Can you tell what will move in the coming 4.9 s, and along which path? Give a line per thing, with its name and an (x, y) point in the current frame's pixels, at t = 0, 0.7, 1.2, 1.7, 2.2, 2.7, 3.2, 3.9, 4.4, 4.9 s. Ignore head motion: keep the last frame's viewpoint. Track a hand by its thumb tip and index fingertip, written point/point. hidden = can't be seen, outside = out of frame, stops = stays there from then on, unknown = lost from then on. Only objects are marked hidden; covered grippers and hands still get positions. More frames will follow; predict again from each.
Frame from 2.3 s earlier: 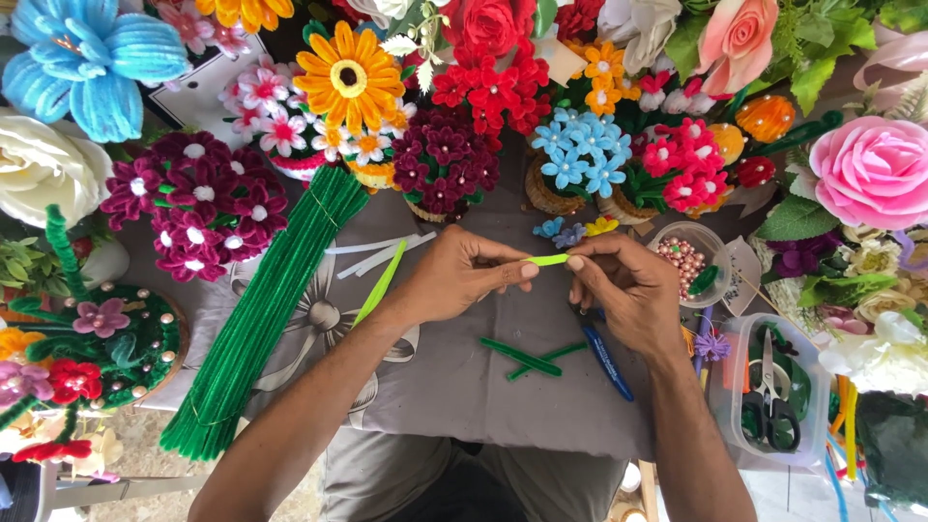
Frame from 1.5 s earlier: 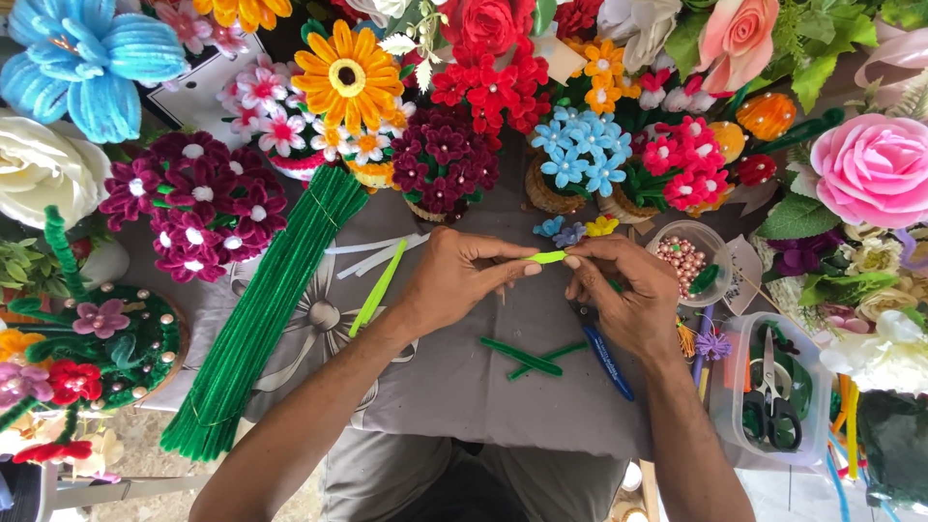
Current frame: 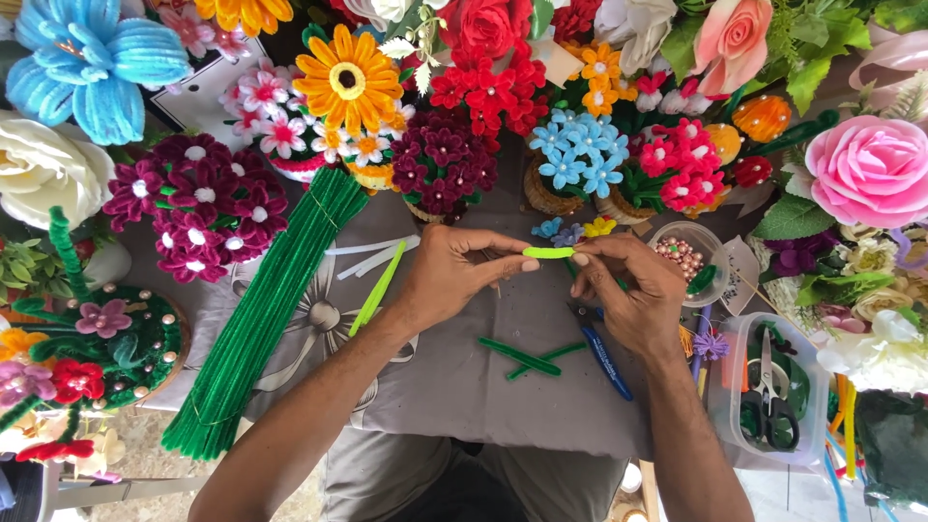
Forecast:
lime green pipe cleaner piece: (548, 252) (553, 254) (550, 254) (553, 252) (551, 251) (507, 282) (500, 295) (518, 295) stops
lime green pipe cleaner piece: (383, 281) (383, 281) (383, 281) (383, 281) (383, 281) (383, 281) (389, 262) (423, 313) (532, 268) (537, 265)
left hand: (530, 265)/(534, 244) (531, 267)/(533, 250) (527, 266)/(528, 246) (528, 261)/(531, 246) (525, 256)/(532, 243) (448, 299)/(438, 303) (395, 279)/(392, 270) (435, 301)/(441, 288) (520, 256)/(523, 252) (529, 249)/(526, 237)
right hand: (583, 254)/(580, 249) (582, 257)/(580, 250) (580, 256)/(580, 252) (582, 256)/(582, 249) (579, 256)/(579, 247) (534, 285)/(526, 279) (531, 298)/(521, 278) (517, 295)/(518, 267) (541, 286)/(530, 279) (547, 270)/(542, 282)

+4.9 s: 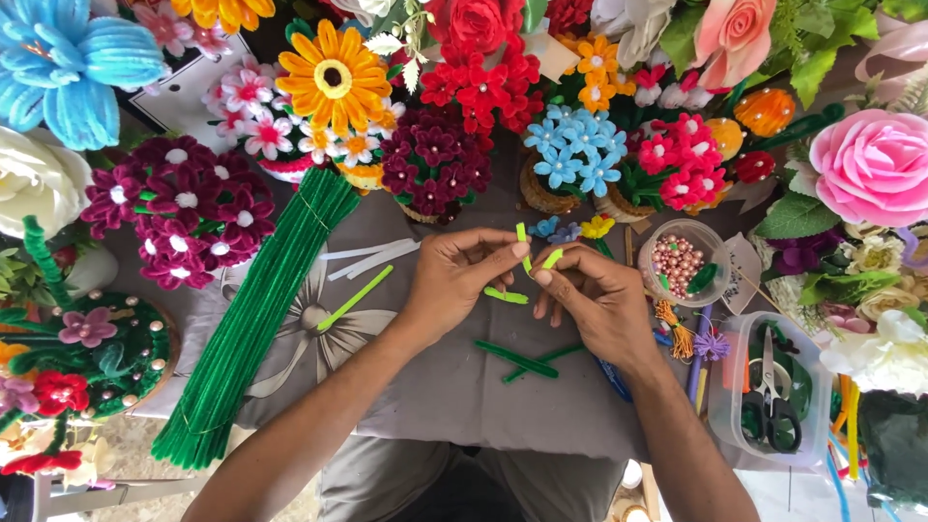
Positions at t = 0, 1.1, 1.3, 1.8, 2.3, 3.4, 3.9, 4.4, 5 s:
lime green pipe cleaner piece: (531, 270) (506, 285) (504, 280) (508, 277) (504, 279) (499, 284) (511, 284) (522, 280) (525, 275)
left hand: (524, 251)/(521, 239) (528, 270)/(528, 269) (529, 277)/(529, 276) (530, 283)/(530, 284) (527, 283)/(525, 286) (516, 252)/(525, 257) (520, 273)/(526, 273) (520, 281)/(522, 268) (515, 284)/(522, 269)
right hand: (542, 273)/(537, 285) (544, 276)/(537, 258) (547, 276)/(541, 264) (546, 282)/(539, 270) (544, 282)/(535, 276) (542, 280)/(538, 279) (539, 277)/(532, 279) stops

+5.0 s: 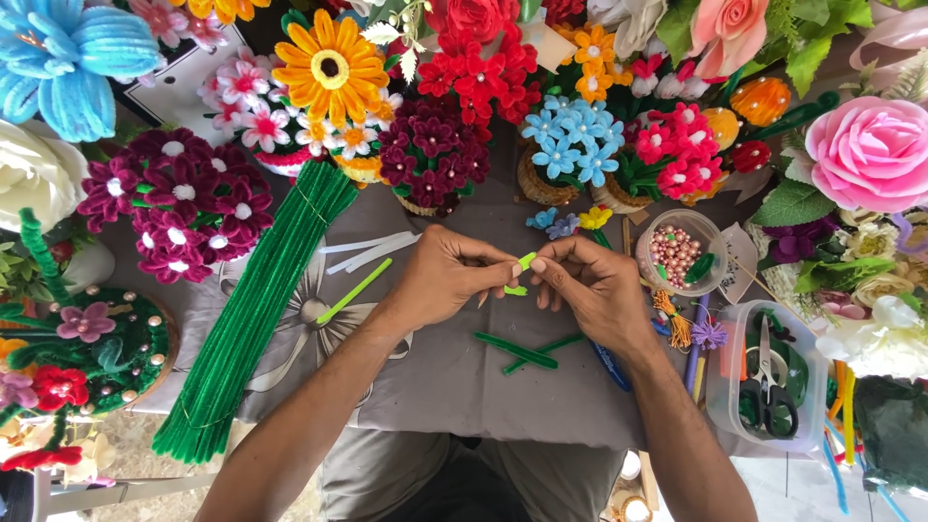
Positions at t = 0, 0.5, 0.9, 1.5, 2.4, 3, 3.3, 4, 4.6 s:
lime green pipe cleaner piece: (523, 264) (527, 267) (522, 280) (519, 266) (529, 263) (515, 257) (502, 274) stops
lime green pipe cleaner piece: (355, 290) (355, 290) (355, 290) (355, 290) (355, 290) (355, 290) (361, 283) (375, 266) (367, 284)
left hand: (513, 274)/(520, 259) (517, 277)/(523, 263) (518, 285)/(526, 274) (524, 288)/(525, 255) (516, 276)/(528, 268) (494, 261)/(500, 249) (403, 287)/(399, 273) (373, 270)/(369, 270) (373, 283)/(385, 257)
right hand: (537, 263)/(531, 262) (539, 273)/(532, 255) (538, 278)/(533, 269) (547, 262)/(541, 261) (549, 256)/(544, 259) (540, 261)/(537, 257) (527, 278)/(522, 261) (517, 283)/(539, 306) (521, 279)/(532, 296)

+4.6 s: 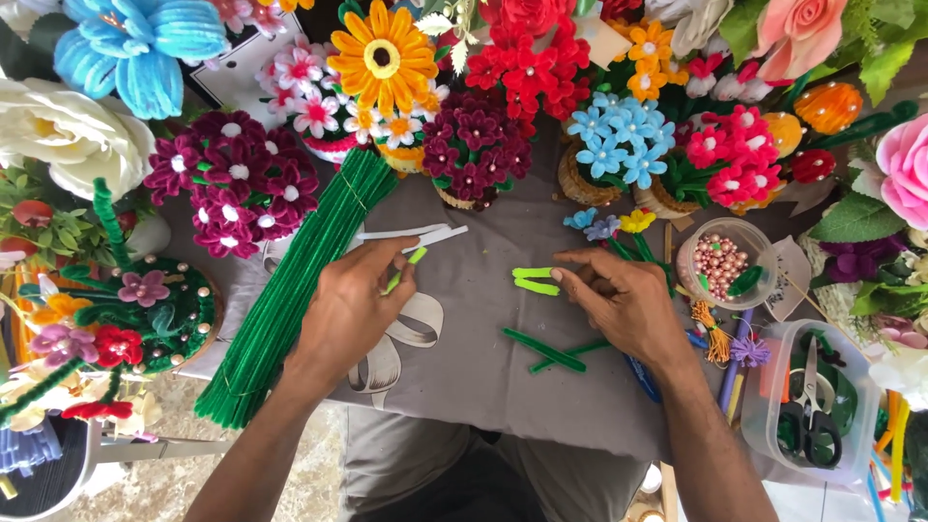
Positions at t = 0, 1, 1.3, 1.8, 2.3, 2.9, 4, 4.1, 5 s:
lime green pipe cleaner piece: (403, 270) (587, 215) (565, 211) (561, 216) (565, 226) (558, 217) (573, 275) stops
left hand: (406, 270)/(419, 245) (580, 240)/(579, 235) (562, 226)/(562, 225) (559, 229)/(555, 232) (556, 237)/(555, 244) (552, 228)/(550, 228) (567, 270)/(571, 268) stops
right hand: (554, 277)/(565, 295) (578, 273)/(574, 271) (582, 262)/(578, 247) (578, 258)/(583, 246) (587, 250)/(588, 262) (582, 258)/(574, 251) (580, 264)/(578, 258) stops

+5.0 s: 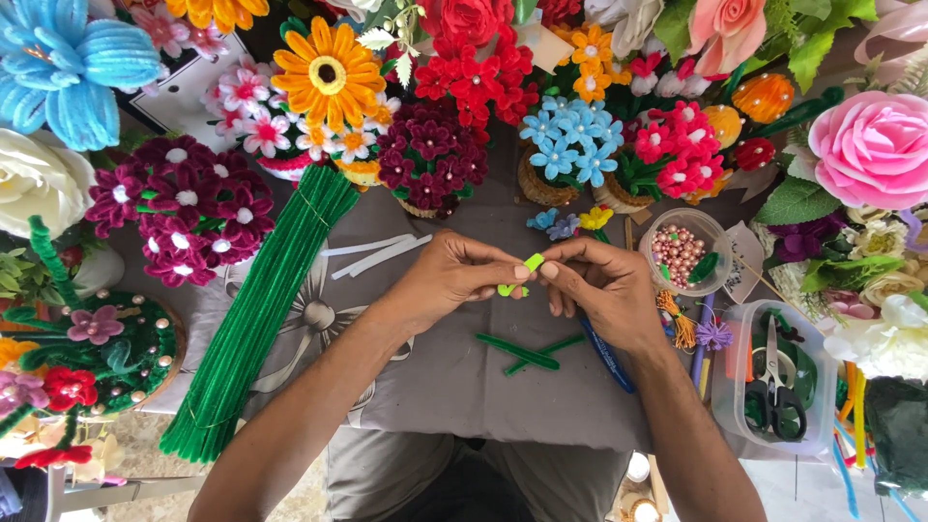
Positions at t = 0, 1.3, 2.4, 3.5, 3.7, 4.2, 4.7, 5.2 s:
lime green pipe cleaner piece: (523, 271) (524, 269) (493, 282) (494, 278) hidden hidden hidden hidden
white pipe cleaner piece: (392, 255) (392, 255) (392, 255) (392, 255) (392, 255) (392, 255) (377, 292) (391, 306)
white pipe cleaner piece: (373, 258) (373, 258) (373, 258) (373, 258) (373, 258) (373, 258) (360, 284) (340, 264)
left hand: (528, 278)/(532, 265) (522, 289)/(526, 272) (479, 307)/(488, 311) (416, 374)/(411, 309) (400, 362)/(392, 321) (373, 370)/(365, 332) (370, 309)/(365, 304) (343, 260)/(354, 267)
right hand: (544, 269)/(539, 262) (544, 263)/(538, 258) (526, 284)/(519, 276) (494, 284)/(490, 272) (462, 283)/(458, 268) (443, 253)/(453, 257) (422, 305)/(428, 305) (426, 323)/(441, 326)

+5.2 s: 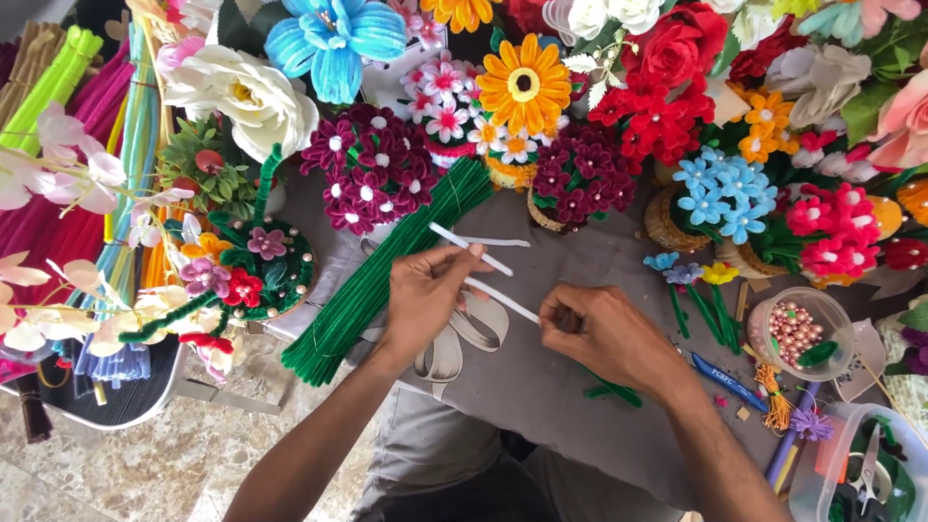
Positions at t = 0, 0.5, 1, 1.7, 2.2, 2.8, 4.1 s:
white pipe cleaner piece: (505, 300) (546, 294) (558, 307) (582, 316) (593, 293) (595, 295) (620, 336)
left hand: (480, 246)/(484, 256) (489, 268)/(488, 262) (546, 277)/(552, 269) (560, 280)/(573, 277) (579, 270)/(587, 267) (581, 269)/(593, 272) (633, 332)/(636, 333)
right hand: (536, 325)/(548, 332) (584, 329)/(583, 333) (587, 349)/(580, 354) (610, 355)/(605, 360) (626, 356)/(630, 329) (626, 347)/(623, 334) (645, 329)/(644, 329)

